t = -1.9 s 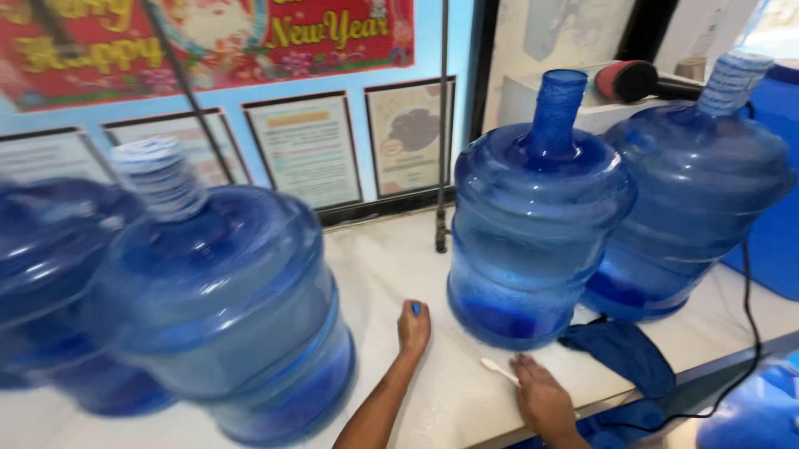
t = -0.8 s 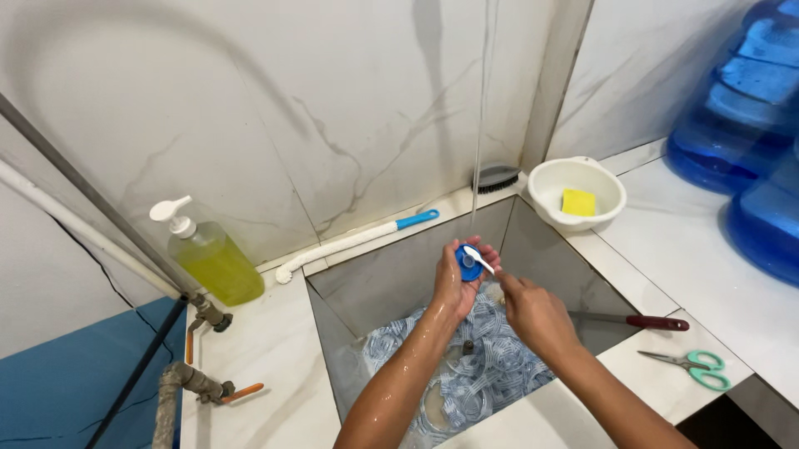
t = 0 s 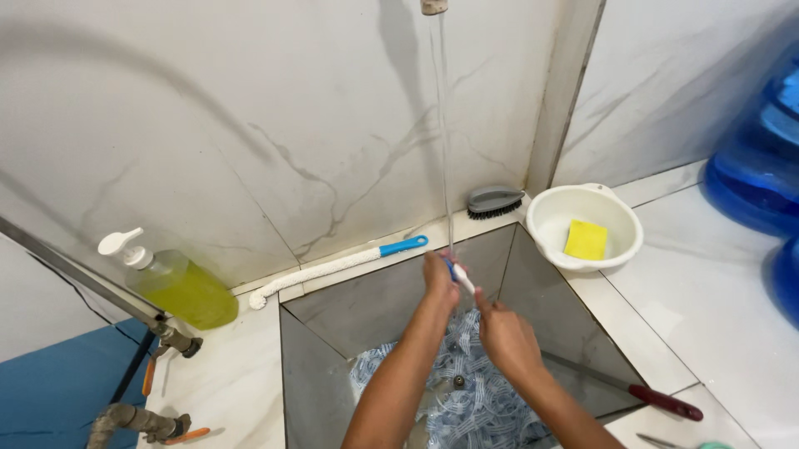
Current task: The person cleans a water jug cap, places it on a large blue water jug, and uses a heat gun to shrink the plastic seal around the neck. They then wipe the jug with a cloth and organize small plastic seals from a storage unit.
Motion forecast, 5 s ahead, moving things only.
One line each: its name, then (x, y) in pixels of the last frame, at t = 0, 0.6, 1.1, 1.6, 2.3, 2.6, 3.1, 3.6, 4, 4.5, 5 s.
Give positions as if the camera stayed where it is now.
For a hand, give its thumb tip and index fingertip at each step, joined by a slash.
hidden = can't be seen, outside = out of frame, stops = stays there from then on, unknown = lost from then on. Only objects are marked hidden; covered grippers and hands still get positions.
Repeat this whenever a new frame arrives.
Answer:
blue jug cap: (451, 268) (459, 262) (455, 261) (460, 251) (433, 256) (446, 265) (449, 266) (591, 369) outside hidden hidden
red and white toothbrush: (472, 288) (479, 271) (475, 267) (514, 271) (471, 261) (463, 278) (626, 309) (668, 318) stops
left hand: (436, 247)/(450, 250) (452, 245)/(467, 248) (443, 244)/(463, 247) (456, 243)/(459, 244) (424, 237)/(442, 240) (428, 243)/(449, 251) (452, 246)/(455, 253) (531, 364)/(500, 316) outside outside unknown
right hand: (486, 314)/(476, 282) (491, 296)/(483, 276) (489, 299)/(481, 275) (521, 294)/(517, 278) (483, 294)/(470, 271) (469, 291)/(462, 274) (636, 325)/(634, 316) (731, 433)/(739, 400) outside unknown

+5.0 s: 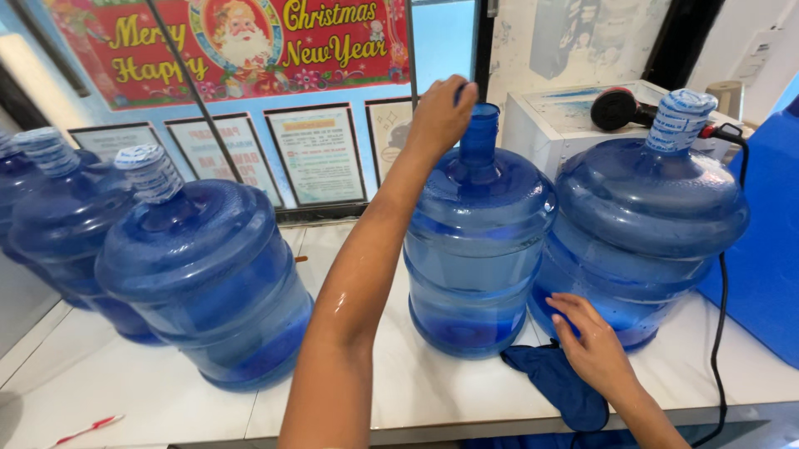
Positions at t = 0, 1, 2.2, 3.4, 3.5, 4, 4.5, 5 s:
blue jug cap: (459, 94) hidden (494, 123) (495, 123) (495, 122) (495, 123) (504, 121) (507, 120)
left hand: (468, 86)/(465, 92) (502, 122)/(497, 125) (482, 114)/(487, 126) (493, 116)/(509, 114) (493, 115)/(509, 113) (496, 118)/(512, 111) (472, 105)/(509, 107) (478, 103)/(504, 102)
right hand: (556, 318)/(548, 302) (500, 97)/(479, 105) (480, 130)/(488, 108) (494, 136)/(495, 112) (495, 135)/(494, 111) (495, 134)/(494, 116) (489, 129)/(501, 121) (526, 138)/(515, 101)

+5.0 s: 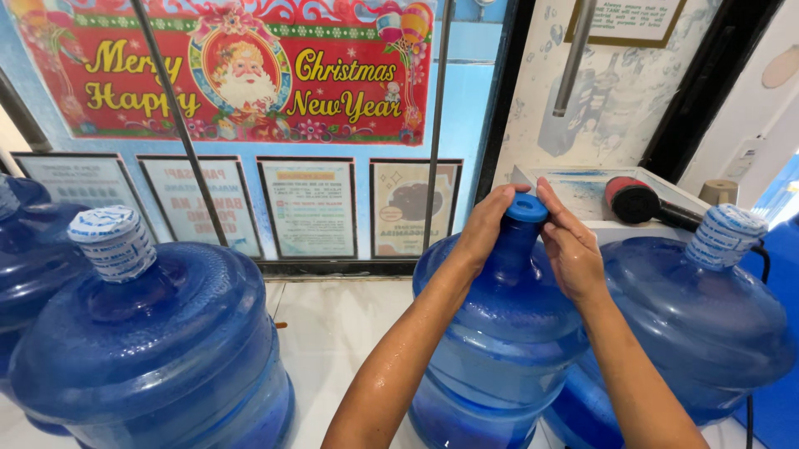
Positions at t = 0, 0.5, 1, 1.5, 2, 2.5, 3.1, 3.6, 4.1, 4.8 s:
blue jug cap: (527, 208) (512, 208) (495, 210) (513, 208) (497, 212) (504, 210) stops
red and black heat gun: (638, 202) (638, 202) (638, 202) (638, 202) (638, 202) (638, 202) (638, 202) (638, 202) (638, 202) (596, 163)
printed plastic shrink seal: hidden hidden hidden hidden hidden hidden hidden (649, 282) (616, 205) (366, 176)
left hand: (501, 190)/(524, 190) (519, 188)/(526, 200) (473, 188)/(486, 197) (435, 219)/(408, 223) (409, 224)/(384, 216) (419, 226)/(391, 209) (497, 237)/(487, 208) (691, 261)/(690, 254) (615, 202)/(602, 194) (368, 161)/(353, 169)
right hand: (548, 231)/(538, 192) (574, 216)/(566, 195) outside/(796, 343) (607, 286)/(605, 282) (560, 280)/(558, 284) (557, 307)/(555, 309) (560, 285)/(558, 285) (674, 289)/(664, 287) (654, 199)/(645, 180) (571, 206)/(575, 193)

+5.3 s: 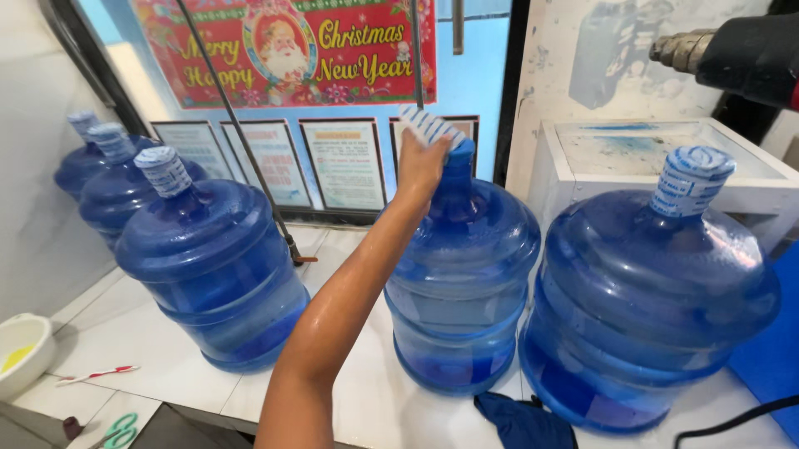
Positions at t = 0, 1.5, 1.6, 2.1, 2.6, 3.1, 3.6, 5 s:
red and black heat gun: (759, 60) (681, 142) (664, 142) (674, 127) (691, 165) (665, 215) (672, 226) (647, 262)
printed plastic shrink seal: (431, 128) (465, 152) (466, 154) (468, 158) (468, 162) (461, 165) stops
left hand: (449, 135)/(436, 121) (485, 172)/(461, 145) (485, 171)/(462, 144) (485, 180)/(459, 152) (469, 191)/(467, 154) (463, 191)/(454, 151) (453, 177)/(452, 160) (427, 137)/(433, 138)
right hand: (763, 193)/(731, 192) (684, 207)/(656, 221) (669, 205)/(645, 221) (661, 195)/(643, 211) (685, 217)/(662, 216) (647, 262)/(626, 255) (643, 273)/(626, 261) (615, 307)/(600, 297)

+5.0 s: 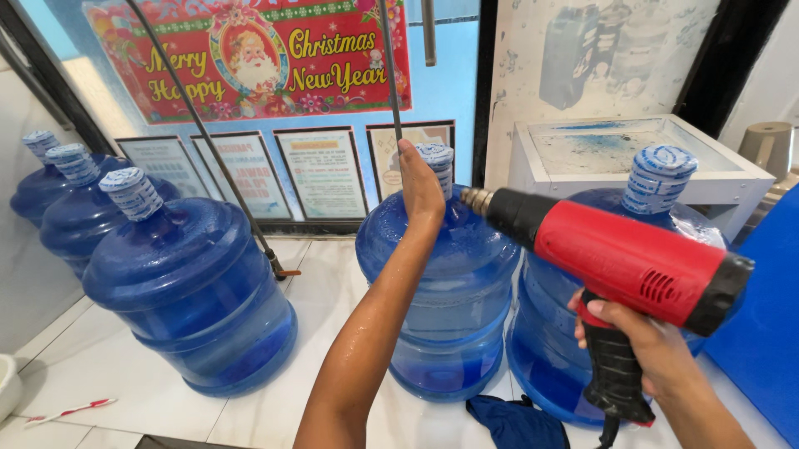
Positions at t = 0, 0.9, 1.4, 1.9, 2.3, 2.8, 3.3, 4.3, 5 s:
red and white toothbrush: (70, 412) (70, 412) (70, 412) (70, 412) (70, 412) (70, 412) (59, 424) stops
dark blue cloth: (517, 424) (517, 424) (517, 424) (517, 424) (486, 427) (287, 407) (195, 393) outside outside
red and black heat gun: (621, 262) (774, 111) (653, 146) (646, 164) stops
green-handled scissors: outside outside outside outside outside outside outside (71, 428) (71, 428)
left hand: (402, 146)/(409, 145) (449, 153)/(437, 141) (441, 154)/(437, 149) unknown
right hand: (593, 304)/(579, 294) (738, 185)/(714, 176) (644, 156)/(641, 156) (611, 433)/(590, 408) (466, 439)/(493, 417) (270, 409)/(306, 395) (179, 416)/(207, 385) outside outside

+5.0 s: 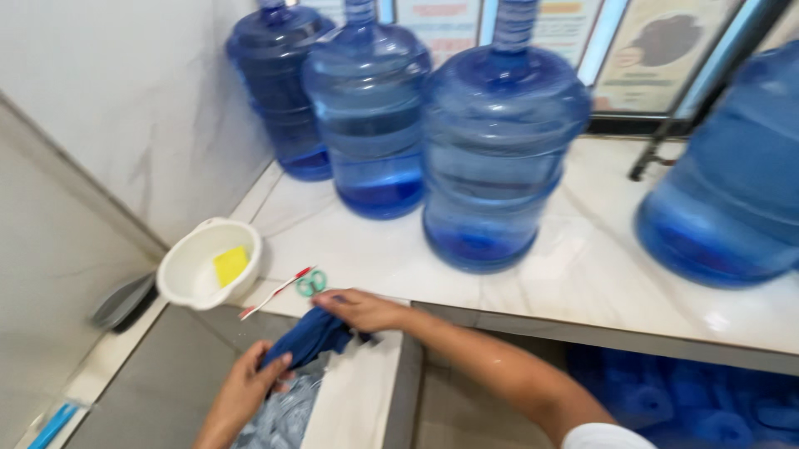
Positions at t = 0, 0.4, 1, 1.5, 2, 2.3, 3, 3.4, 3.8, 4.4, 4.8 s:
dark blue cloth: (310, 337) (627, 258) outside (761, 111) outside outside outside outside outside (584, 274) (608, 194)
left hand: (295, 358)/(287, 351) (535, 246)/(531, 227) outside (654, 113)/(633, 102) (777, 254)/outside (696, 292)/(745, 292) outside (764, 335)/(795, 318) (735, 350)/(750, 326) (560, 329)/(545, 316) (603, 273)/(597, 264)
right hand: (320, 305)/(314, 310) (650, 263)/(640, 256) (782, 112)/outside (667, 119)/(700, 80) outside (734, 271)/(774, 263) outside outside (755, 306)/(773, 290) (567, 236)/(593, 240) (566, 171)/(583, 161)

